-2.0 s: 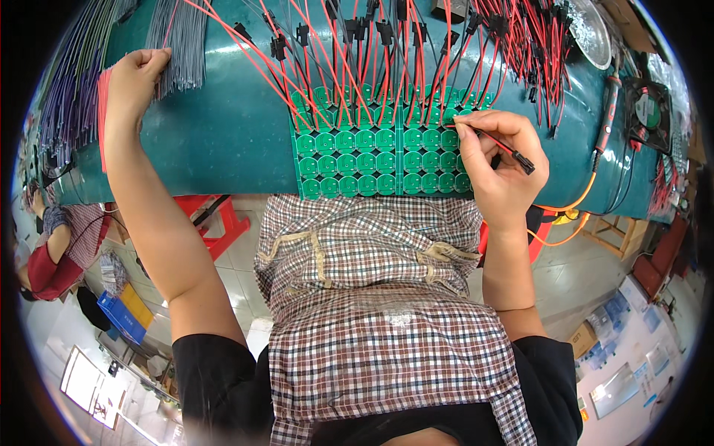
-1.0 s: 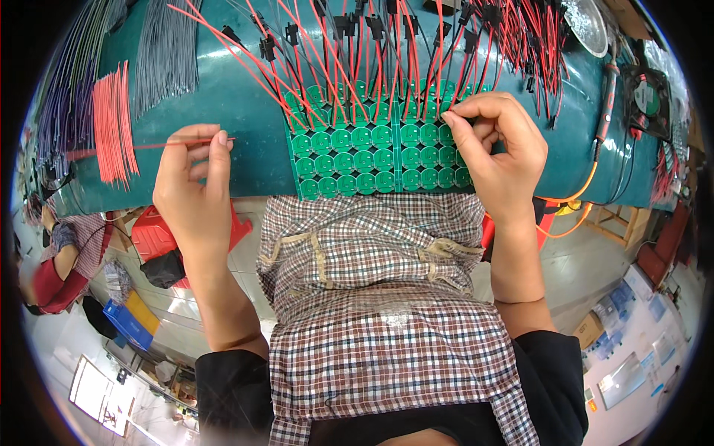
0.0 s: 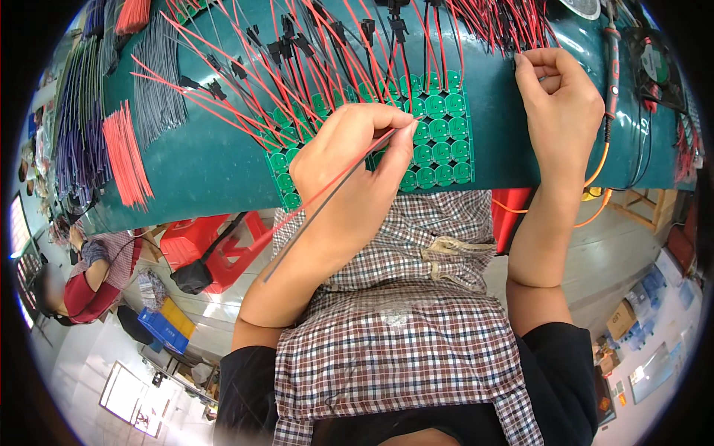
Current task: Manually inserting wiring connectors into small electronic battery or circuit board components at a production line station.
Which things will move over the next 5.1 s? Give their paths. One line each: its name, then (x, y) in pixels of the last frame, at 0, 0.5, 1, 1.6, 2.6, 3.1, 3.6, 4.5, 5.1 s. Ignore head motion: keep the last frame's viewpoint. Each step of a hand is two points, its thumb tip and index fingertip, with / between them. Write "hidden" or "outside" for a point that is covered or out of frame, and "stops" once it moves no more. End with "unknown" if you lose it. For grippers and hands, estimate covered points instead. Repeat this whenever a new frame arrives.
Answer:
short red-black lead with black plug: (521, 54) (528, 71) (542, 74) (498, 103) (493, 111) (493, 117) (489, 114) (459, 76) (462, 73)
pair of thin red and grey wires: (332, 187) (343, 193) (368, 81) (403, 54) hidden hidden hidden hidden hidden
pair of thin red and grey wires: hidden hidden hidden hidden hidden hidden (130, 152) (142, 81) (153, 166)
left hand: (405, 128)/(399, 120) (406, 124)/(402, 120) (421, 119)/(408, 117) (422, 109)/(404, 115) (134, 162)/(136, 167) (137, 161)/(142, 165) (124, 155)/(126, 155) (154, 105)/(157, 104) (212, 146)/(210, 141)
right hand: (521, 60)/(527, 63) (539, 58)/(541, 56) (528, 81)/(529, 71) (449, 113)/(466, 110) (454, 109)/(467, 104) (456, 109)/(470, 105) (453, 112)/(467, 106) (440, 118)/(451, 116) (441, 124)/(454, 122)

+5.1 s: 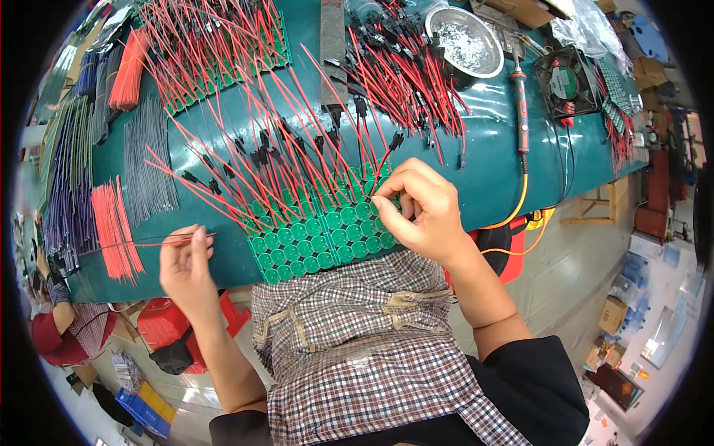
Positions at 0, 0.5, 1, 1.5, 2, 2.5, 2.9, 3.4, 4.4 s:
pair of thin red and grey wires: (145, 244) (147, 282) (268, 268) (299, 274) (340, 268) (335, 271) (339, 272) (347, 260) (355, 199)
left hand: (196, 231)/(193, 227) (195, 247)/(188, 239) (328, 219)/(334, 210) (344, 211)/(351, 203) (368, 204)/(372, 195) (364, 206)/(365, 201) (368, 209)/(364, 206) (365, 211)/(362, 207) (379, 209)/(368, 207)
right hand: (378, 202)/(388, 198) (430, 113)/(450, 107) (439, 111)/(452, 112) (413, 109)/(426, 106) (430, 102)/(441, 101) stops

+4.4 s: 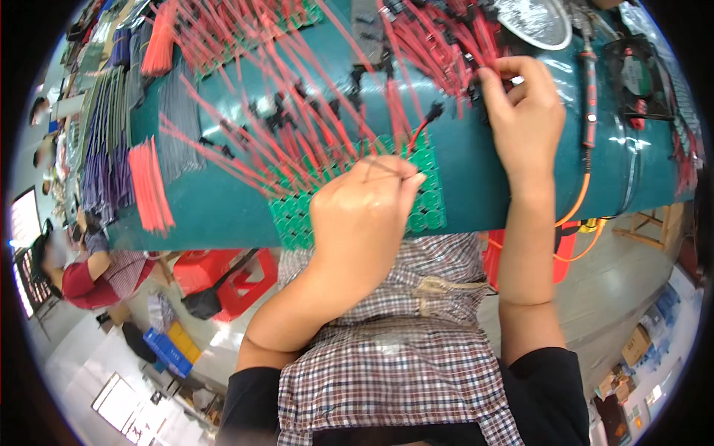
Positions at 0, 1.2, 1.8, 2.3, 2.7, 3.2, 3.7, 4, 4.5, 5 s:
short red-black lead with black plug: hidden (471, 99) (487, 93) (465, 120) (491, 139) (673, 134) hidden (591, 87) (505, 134) (550, 107)
pair of thin red and grey wires: (385, 173) (371, 200) (318, 230) (312, 242) (297, 254) hidden hidden hidden hidden hidden
left hand: (412, 186)/(399, 183) (390, 195)/(366, 204) (327, 223)/(315, 232) (320, 240)/(312, 245) (305, 253)/(300, 257) (321, 274)/(311, 270) (303, 263)/(296, 258) (197, 220)/(200, 222) (168, 185)/(159, 188) (165, 175)/(163, 177)
right hand: (485, 73)/(497, 69) (476, 104)/(492, 112) (488, 102)/(496, 98) (461, 138)/(466, 129) (473, 143)/(482, 144) (674, 140)/(668, 115) unknown

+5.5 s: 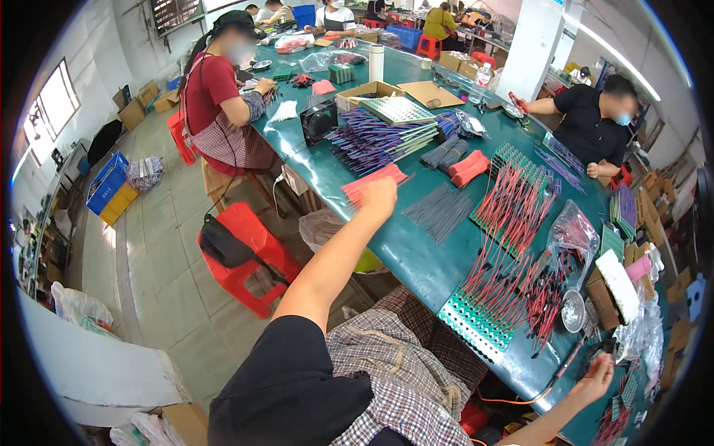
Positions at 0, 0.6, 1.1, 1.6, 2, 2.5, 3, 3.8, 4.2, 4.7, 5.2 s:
short red-black lead with black plug: (602, 352) (529, 356) stops
pair of thin red and grey wires: (399, 183) (444, 203) (444, 202) (439, 199) (440, 226) (443, 241) (434, 245) (427, 246) (435, 249) (437, 199) (428, 237)
left hand: (390, 194)/(385, 191) (427, 217)/(427, 215) (430, 222)/(428, 218) (436, 223)/(434, 223) (437, 249)/(435, 246) (435, 264)/(432, 261) (436, 267)/(433, 264) (430, 271)/(429, 266) (436, 273)/(433, 269) (452, 220)/(451, 215) (437, 253)/(437, 251)
right hand: (606, 361)/(606, 357) (530, 353)/(531, 354) (524, 353)/(524, 353) (524, 352)/(524, 352) (524, 353)/(524, 352) stops

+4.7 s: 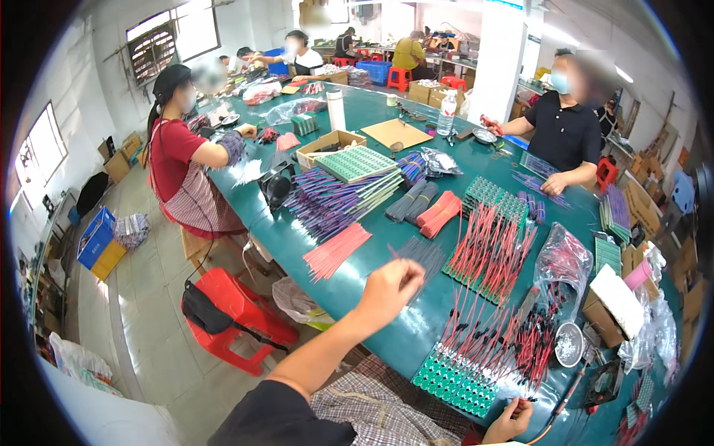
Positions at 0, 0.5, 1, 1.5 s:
pair of thin red and grey wires: (402, 261) (399, 298) (384, 300) (360, 285)
left hand: (420, 281)/(419, 276) (410, 314)/(411, 311) (398, 315)/(397, 310) (373, 308)/(370, 306)
right hand: (516, 397)/(518, 401) (520, 397)/(521, 399) (518, 395)/(521, 396) (526, 369)/(533, 368)

